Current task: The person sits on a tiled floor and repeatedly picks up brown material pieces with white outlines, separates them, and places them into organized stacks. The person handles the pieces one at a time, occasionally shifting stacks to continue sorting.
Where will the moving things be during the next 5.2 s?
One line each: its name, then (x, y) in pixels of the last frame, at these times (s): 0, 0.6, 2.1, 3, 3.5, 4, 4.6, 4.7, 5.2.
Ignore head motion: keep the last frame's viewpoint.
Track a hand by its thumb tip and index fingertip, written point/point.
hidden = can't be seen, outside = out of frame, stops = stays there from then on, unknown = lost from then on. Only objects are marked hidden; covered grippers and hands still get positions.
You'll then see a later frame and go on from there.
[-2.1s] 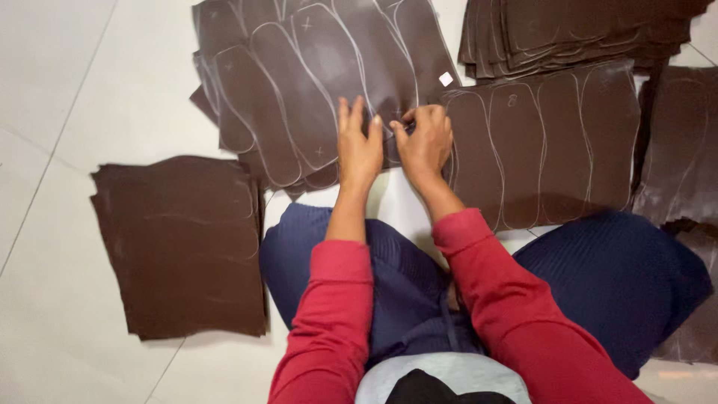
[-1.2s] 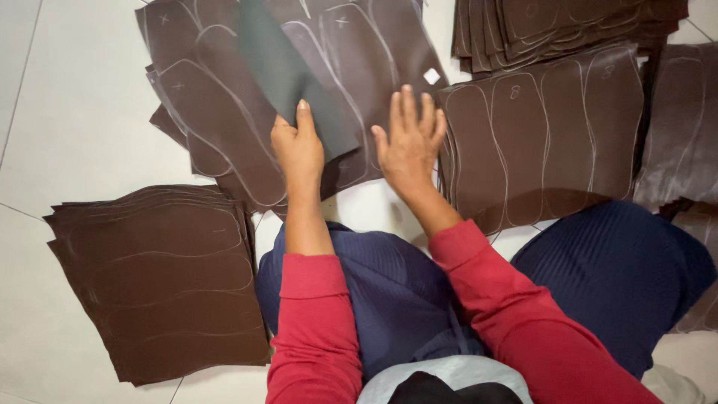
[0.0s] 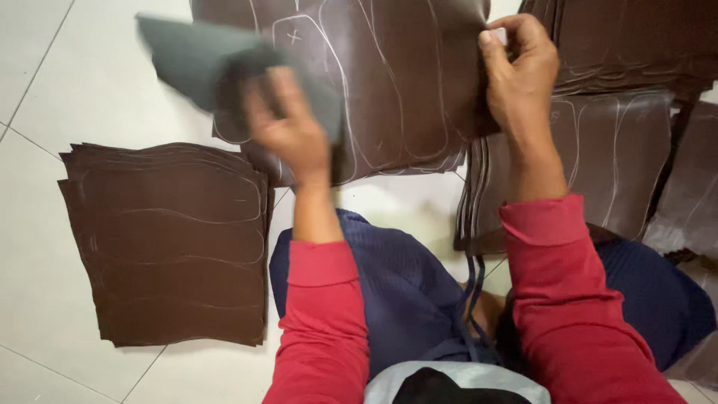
bunch of brown sheets marked X: (348, 84) (378, 96) (404, 86) (341, 73) (304, 70) (313, 84) (317, 82) (317, 84) (336, 93)
small red-and-white sticker: (499, 36) (591, 109) (515, 35) stops
left hand: (287, 70)/(282, 62) (330, 106)/(290, 87) (360, 111)/(321, 90) (234, 68)/(204, 57) (366, 124)/(321, 87) (397, 151)/(357, 63) (384, 157)/(354, 70) (372, 140)/(338, 58) (296, 86)/(263, 31)
right hand: (487, 33)/(494, 30) (589, 103)/(595, 94) (483, 89)/(523, 67) (415, 67)/(427, 48) (360, 60)/(369, 52) (388, 65)/(401, 60) (369, 93)/(391, 75) (356, 91)/(370, 75) (418, 120)/(440, 98)

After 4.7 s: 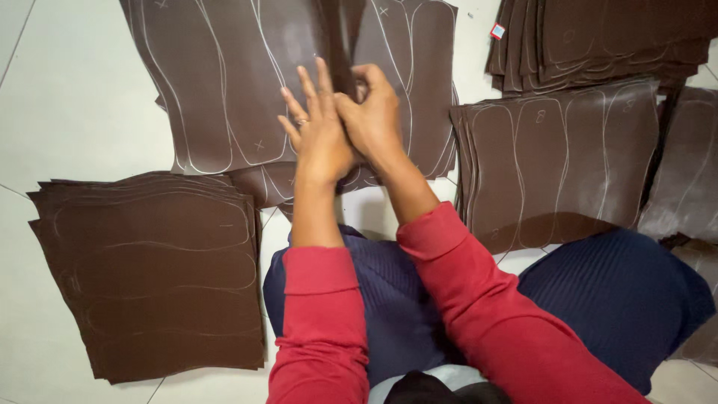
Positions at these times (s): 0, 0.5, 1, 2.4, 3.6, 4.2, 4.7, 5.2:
bunch of brown sheets marked X: (297, 90) (318, 99) (325, 95) (341, 89) (337, 99) (388, 87) (385, 82) (385, 76)
left hand: (358, 143)/(316, 62) (276, 95)/(235, 41) (391, 128)/(370, 76) (454, 162)/(431, 89) (256, 104)/(183, 88) (299, 80)/(278, 62) (326, 88)/(261, 66) (302, 76)/(266, 76)
right hand: (338, 95)/(352, 76) (404, 119)/(424, 95) (426, 94)/(428, 94) (446, 76)/(426, 82) (348, 165)/(358, 142) (447, 112)/(455, 100) (446, 104)/(455, 88) (447, 106)/(453, 88)

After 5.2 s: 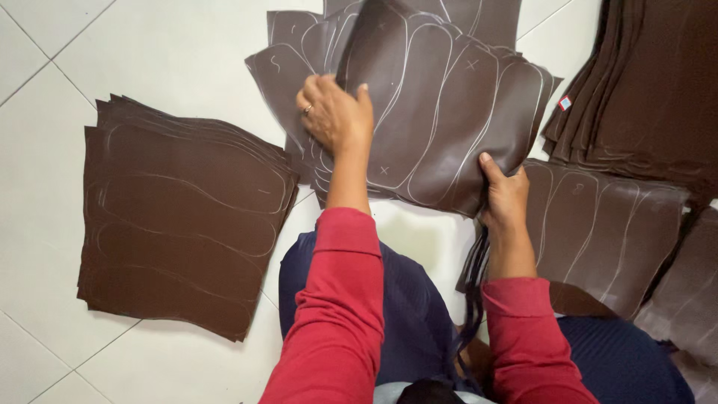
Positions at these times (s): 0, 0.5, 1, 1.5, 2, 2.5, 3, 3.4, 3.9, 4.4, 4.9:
bunch of brown sheets marked X: (438, 112) (436, 119) (439, 113) (442, 115) (444, 117) (459, 119) (410, 123) (389, 117) (373, 119) (375, 91) (422, 111)
left hand: (365, 87)/(333, 76) (456, 132)/(444, 120) (372, 92)/(354, 81) (362, 83)/(337, 69) (366, 93)/(368, 67) (433, 123)/(444, 53) (337, 111)/(331, 87) (317, 99)/(290, 88) (310, 99)/(285, 91) (317, 55)/(297, 37) (447, 0)/outside
right hand: (484, 157)/(494, 144) (485, 157)/(495, 147) (485, 153)/(495, 142) (486, 153)/(496, 142) (486, 153)/(495, 143) (487, 153)/(496, 144) (467, 155)/(476, 142) (392, 183)/(390, 157) (370, 180)/(375, 160) (382, 243)/(376, 241) (465, 243)/(395, 178)

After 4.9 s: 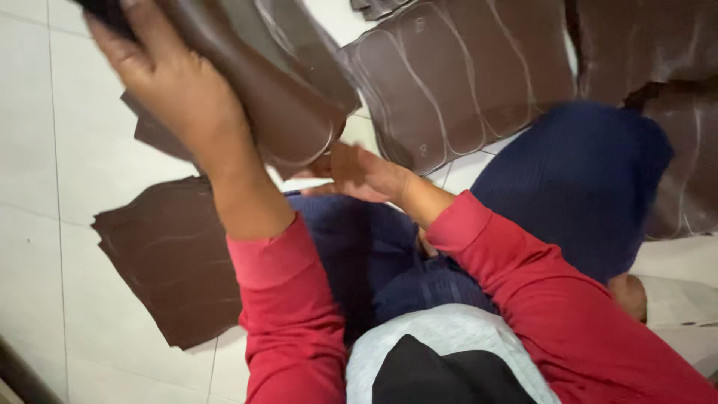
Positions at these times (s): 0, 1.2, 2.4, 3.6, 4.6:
bunch of brown sheets marked X: (264, 73) outside (707, 125) stops
bunch of brown sheets marked 5: (151, 129) (151, 129) (243, 92) (213, 89) (248, 80)
left hand: (134, 6)/outside (703, 127)/(669, 91) (253, 119)/(219, 134) (253, 94)/(227, 101) (216, 138)/(234, 146)
right hand: (362, 143)/(296, 134) outside (493, 81)/(492, 54) (368, 49)/(372, 52) (294, 159)/(279, 131)

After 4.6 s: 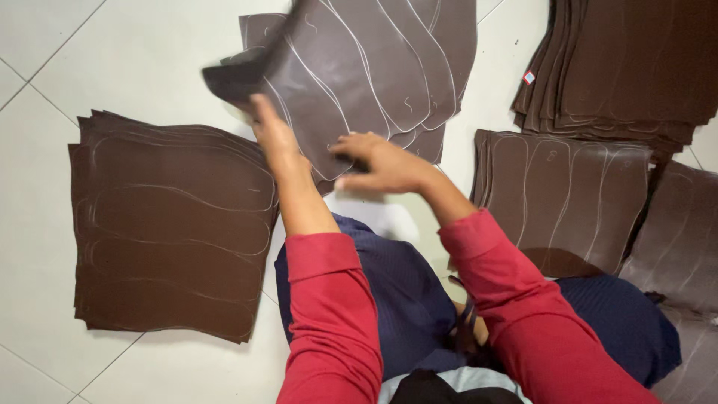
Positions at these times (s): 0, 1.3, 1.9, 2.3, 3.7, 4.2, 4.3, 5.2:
bunch of brown sheets marked 5: (353, 84) (528, 50) (449, 20) (396, 72) (311, 81) (389, 150) (425, 198) (677, 258)
left hand: (257, 100)/(258, 114) (511, 111)/(511, 96) unknown
right hand: (339, 176)/(338, 140) (508, 104)/(500, 85) (552, 11)/outside (467, 81)/(515, 56) (382, 132)/(396, 115) (442, 168)/(444, 148) (466, 210)/(463, 191) (663, 294)/(704, 299)

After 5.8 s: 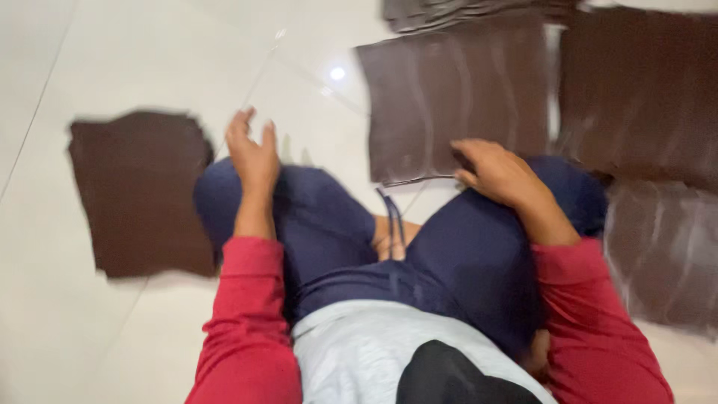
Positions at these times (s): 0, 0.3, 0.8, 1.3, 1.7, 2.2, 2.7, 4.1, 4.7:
stack of brown sheets marked 1: (140, 193) (140, 193) (172, 197) (160, 194) (162, 195) (156, 201) (170, 134) (278, 73) (251, 30)
left hand: (269, 125)/(250, 110) (166, 186)/(147, 195) (226, 232)/(222, 248) (236, 231)/(236, 248) (246, 250)/(235, 261) (208, 258)/(222, 260) (207, 192)/(205, 191) (256, 119)/(236, 124) (237, 73)/(223, 66)
right hand: (460, 177)/(458, 143) (487, 153)/(488, 132) (409, 128)/(408, 107) (254, 123)/(252, 103) (239, 146)/(240, 104) (234, 167)/(238, 143) (284, 132)/(291, 117) (376, 115)/(385, 102) (364, 62)/(375, 43)

